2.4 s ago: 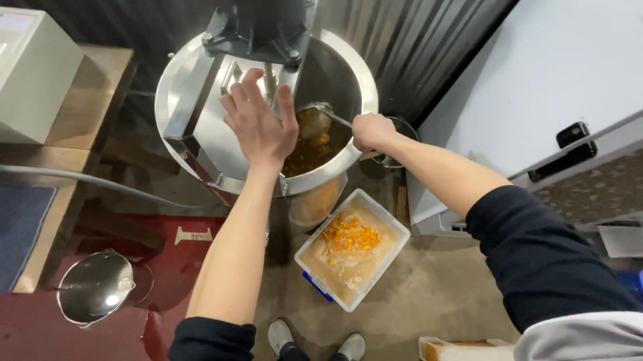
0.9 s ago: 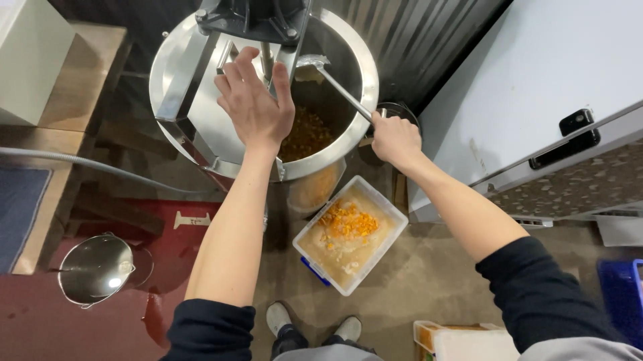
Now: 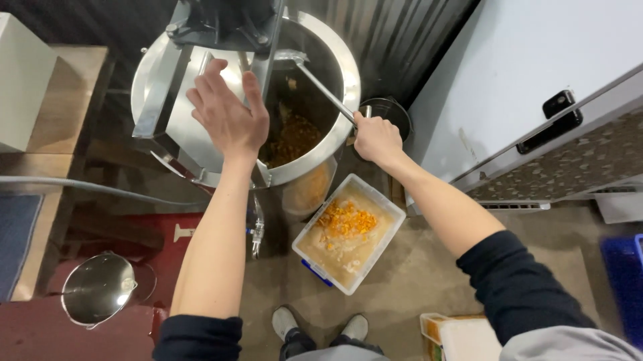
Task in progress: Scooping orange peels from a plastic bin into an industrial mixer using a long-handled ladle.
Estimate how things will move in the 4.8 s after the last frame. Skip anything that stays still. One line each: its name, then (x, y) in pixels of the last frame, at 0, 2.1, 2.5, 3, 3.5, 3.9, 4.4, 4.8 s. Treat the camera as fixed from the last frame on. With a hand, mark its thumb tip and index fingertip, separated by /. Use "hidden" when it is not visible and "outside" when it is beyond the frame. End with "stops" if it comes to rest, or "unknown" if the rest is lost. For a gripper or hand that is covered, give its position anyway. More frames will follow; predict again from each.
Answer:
long-handled steel ladle: (328, 93) (383, 249) (390, 247) (385, 244) (388, 237) (388, 235) (371, 223) (367, 231)
left hand: (249, 77)/(230, 69) (312, 248)/(301, 240) (298, 235)/(295, 237) (304, 232)/(300, 237) (310, 252)/(309, 251) (305, 252)/(305, 247) (295, 236)/(297, 237) (297, 235)/(298, 236)
right hand: (368, 139)/(358, 121) (394, 275)/(395, 268) (402, 282)/(403, 274) (401, 280)/(402, 271) (403, 272)/(405, 264) (398, 262)/(399, 255) (379, 252)/(382, 243) (374, 255)/(376, 247)

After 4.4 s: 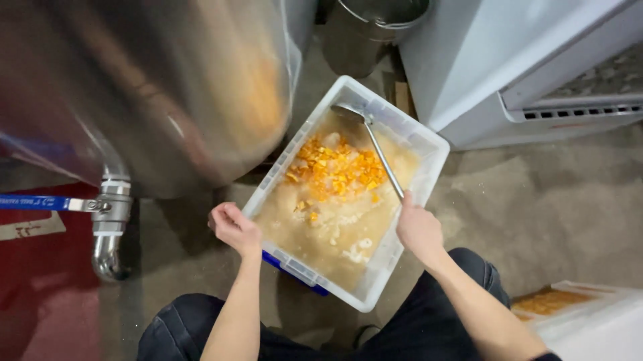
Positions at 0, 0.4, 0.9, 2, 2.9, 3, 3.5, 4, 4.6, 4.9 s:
long-handled steel ladle: (384, 161) (375, 178) (384, 238) (432, 216) (432, 208) (429, 212) (421, 238) (450, 264) (443, 252) (414, 273)
left hand: (226, 207)/(232, 209) (230, 204)/(233, 205) (234, 201)/(232, 200) (252, 203)/(242, 199) (479, 242)/(459, 237) (475, 230)/(455, 236) (467, 268)/(464, 264) (481, 305)/(472, 293) (478, 261)/(488, 267) (462, 294)/(461, 291)
right hand: (409, 216)/(409, 197) (397, 223)/(396, 207) (404, 282)/(400, 267) (456, 269)/(456, 247) (487, 301)/(478, 299) (479, 273)/(473, 295) (506, 261)/(503, 307) (588, 303)/(569, 332) (512, 296)/(510, 285) (490, 324)/(480, 325)

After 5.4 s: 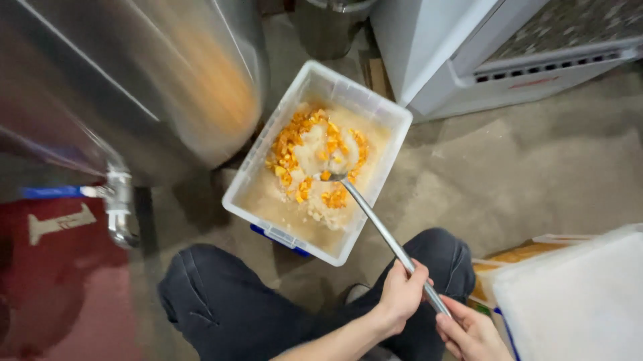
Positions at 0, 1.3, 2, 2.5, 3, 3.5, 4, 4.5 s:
long-handled steel ladle: (380, 226) hidden hidden hidden hidden (383, 179) (324, 199) (305, 201)

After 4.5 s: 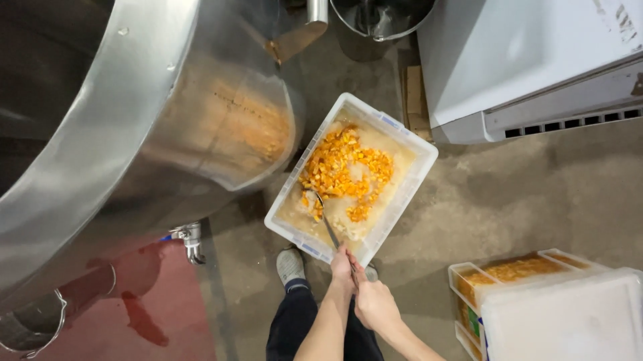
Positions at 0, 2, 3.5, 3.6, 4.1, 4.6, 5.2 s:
long-handled steel ladle: (333, 235) hidden (55, 11) hidden (489, 325) (374, 245) (368, 255)

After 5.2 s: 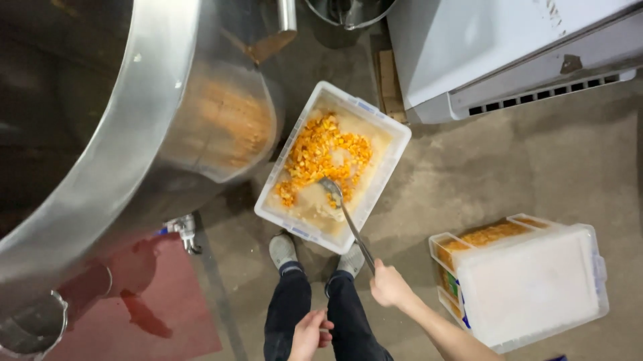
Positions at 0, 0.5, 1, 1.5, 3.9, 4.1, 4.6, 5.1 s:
long-handled steel ladle: (353, 227) (341, 227) (319, 226) (301, 234) (97, 53) outside outside outside
left hand: (322, 308)/(327, 311) (319, 309)/(324, 312) (304, 311)/(307, 310) (296, 317)/(300, 314) unknown
right hand: (371, 275)/(374, 270) (362, 280)/(363, 275) (336, 271)/(330, 256) (300, 272)/(304, 264) (184, 130)/(213, 123) (151, 208)/(171, 146) (121, 354)/(148, 249) outside

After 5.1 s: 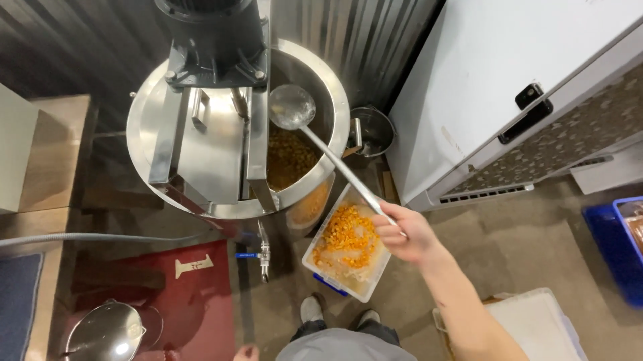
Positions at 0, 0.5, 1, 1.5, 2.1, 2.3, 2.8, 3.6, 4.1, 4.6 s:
long-handled steel ladle: (336, 161) (436, 227) (387, 257) (380, 281) (371, 281) (372, 279) (369, 279) (350, 284) (369, 292) (442, 267)
left hand: (258, 341)/(255, 342) (298, 295)/(299, 294) (320, 327)/(319, 327) (374, 294)/(380, 305) (377, 288)/(382, 294) (378, 286)/(381, 293) (377, 285)/(378, 296) (354, 292)/(356, 298) (380, 299)/(384, 311) (460, 281)/(461, 299)
right hand: (381, 207)/(363, 202) (487, 325)/(470, 306) (401, 288)/(403, 287) (403, 314)/(402, 304) (396, 320)/(391, 317) (391, 317)/(389, 310) (389, 302)/(383, 302) (361, 314)/(361, 312) (379, 356)/(376, 348) unknown

